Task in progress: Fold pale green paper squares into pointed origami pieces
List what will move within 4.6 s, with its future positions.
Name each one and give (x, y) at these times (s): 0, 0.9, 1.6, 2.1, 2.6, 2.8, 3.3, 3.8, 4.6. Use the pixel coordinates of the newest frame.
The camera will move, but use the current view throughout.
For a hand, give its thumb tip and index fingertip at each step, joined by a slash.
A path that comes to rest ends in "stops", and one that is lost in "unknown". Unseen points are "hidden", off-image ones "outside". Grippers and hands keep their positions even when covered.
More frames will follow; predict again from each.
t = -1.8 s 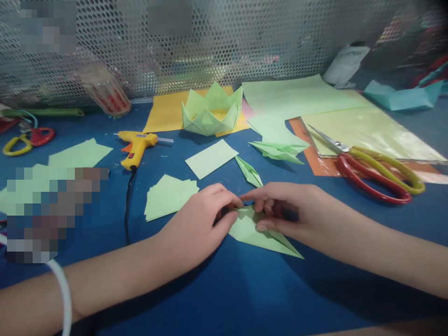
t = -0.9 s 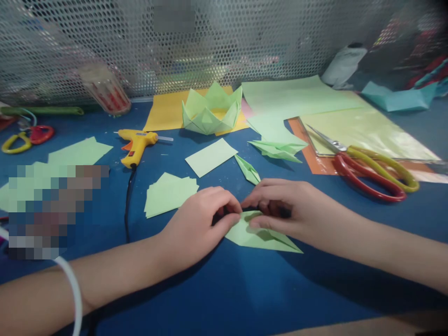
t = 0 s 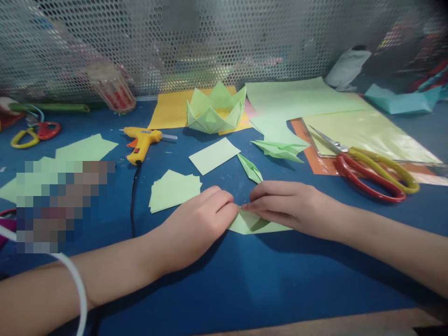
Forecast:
left hand: (227, 211)/(237, 215) (230, 213)/(233, 213) (224, 214)/(227, 219) (220, 227)/(227, 219) (219, 220)/(229, 211) (213, 217)/(228, 212) (226, 227)/(241, 214) (228, 224)/(245, 210) (226, 220)/(247, 208)
right hand: (257, 210)/(249, 215) (262, 218)/(252, 222) (261, 217)/(254, 220) (260, 215)/(251, 217) (261, 216)/(251, 219) (264, 214)/(251, 219) (271, 206)/(253, 213) (270, 205)/(265, 212) unknown

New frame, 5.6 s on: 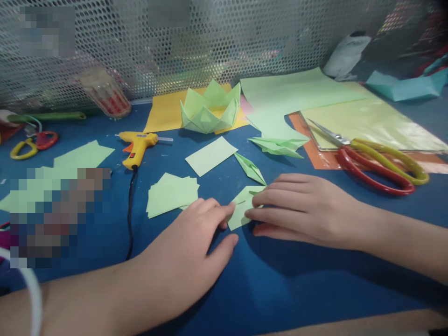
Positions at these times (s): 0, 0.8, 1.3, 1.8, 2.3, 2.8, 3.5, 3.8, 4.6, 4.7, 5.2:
pale green pointed origami piece: (242, 207) (243, 205) (243, 204) (249, 200) (250, 199) (249, 199) (250, 199) (252, 199) (248, 201) stops
left hand: (232, 232)/(237, 219) (230, 227)/(236, 210) (223, 234)/(234, 224) (235, 244)/(245, 226) (241, 252)/(255, 229) (240, 252)/(254, 233) (241, 254)/(256, 233) (242, 253)/(254, 232) (241, 229)/(246, 225) (238, 225)/(245, 221) (231, 221)/(244, 222)
right hand: (258, 226)/(254, 217) (260, 213)/(257, 214) (259, 220)/(253, 221) (263, 216)/(264, 219) (262, 216)/(269, 219) (262, 215)/(270, 219) (258, 213)/(267, 216) (264, 210)/(268, 208) (267, 223)/(259, 223) (265, 224)/(258, 224) (253, 222)/(246, 215)

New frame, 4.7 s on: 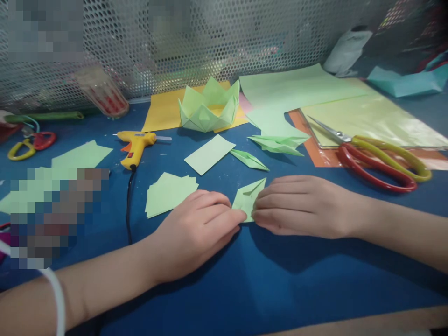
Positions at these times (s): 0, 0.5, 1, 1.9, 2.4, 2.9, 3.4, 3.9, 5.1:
pale green pointed origami piece: (246, 201) (244, 201) (239, 202) (237, 205) (237, 204) (237, 203) (236, 204) (236, 203) (241, 201)
left hand: (238, 224)/(245, 220) (230, 221)/(243, 222) (228, 217)/(240, 206) (218, 224)/(228, 225) (217, 248)/(228, 231) (218, 244)/(228, 217) (224, 245)/(230, 219) (219, 248)/(228, 222) (229, 239)/(243, 220)
right hand: (265, 223)/(258, 223) (253, 222)/(246, 214) (248, 212)/(242, 218) (245, 206)/(240, 212) (246, 206)/(239, 212) (246, 206)/(242, 215) (247, 206)/(240, 214) (245, 205)/(240, 214) (255, 214)/(255, 209)

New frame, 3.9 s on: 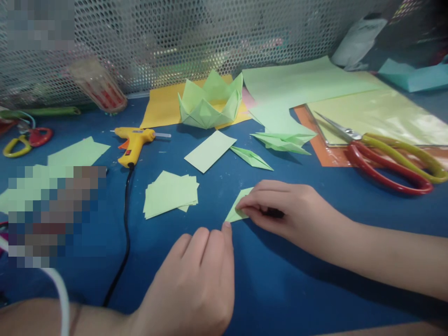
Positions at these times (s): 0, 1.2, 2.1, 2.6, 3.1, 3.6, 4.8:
left hand: (220, 253)/(230, 226) (231, 245)/(246, 224) (232, 224)/(229, 229) (228, 216)/(224, 230) (225, 219)/(223, 231) (224, 237)/(232, 225) (218, 237)/(227, 232)
right hand: (248, 208)/(242, 217) (259, 218)/(259, 212) (254, 209)/(254, 216) (247, 205)/(257, 213) (248, 206)/(245, 212) (253, 210)/(241, 220) (263, 209)/(237, 224)

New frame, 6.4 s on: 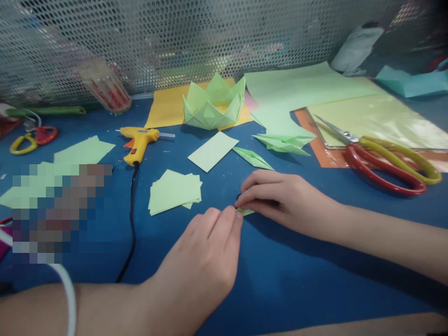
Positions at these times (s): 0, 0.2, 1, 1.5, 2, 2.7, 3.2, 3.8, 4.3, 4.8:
pale green pointed origami piece: (244, 211) (247, 210) (241, 214) (240, 213) (241, 212) (246, 210) (253, 205) (254, 207) (251, 207) (248, 212)
left hand: (223, 234)/(241, 216) (222, 237)/(239, 220) (228, 242)/(240, 227) (230, 217)/(230, 225) (223, 226)/(226, 232) (230, 236)/(236, 230) (235, 239)/(235, 235) (221, 237)/(231, 233) (231, 230)/(242, 222) (232, 242)/(242, 225)
right hand: (246, 202)/(239, 208) (250, 202)/(240, 209) (260, 211)/(247, 216) (254, 213)/(247, 212) (262, 210)/(248, 211) (265, 212)/(247, 212) (259, 196)/(249, 197) (274, 201)/(255, 205) (261, 205)/(257, 208) (259, 210)/(250, 213)

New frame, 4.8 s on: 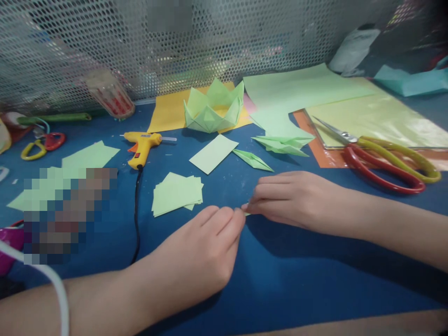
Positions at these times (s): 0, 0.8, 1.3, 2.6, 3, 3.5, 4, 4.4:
pale green pointed origami piece: (247, 212) (241, 213) (242, 205) hidden hidden (260, 158) stops
pale green paper rectangle: (214, 154) (214, 154) (214, 154) hidden (204, 175) (211, 217) (226, 245) (224, 244)
left hand: (233, 241)/(242, 225) (235, 264)/(255, 240) outside outside outside outside/(271, 309) outside/(268, 288) (271, 335)/(260, 278)
right hand: (258, 210)/(250, 213) (262, 216)/(246, 211) (253, 204)/(255, 202) unknown

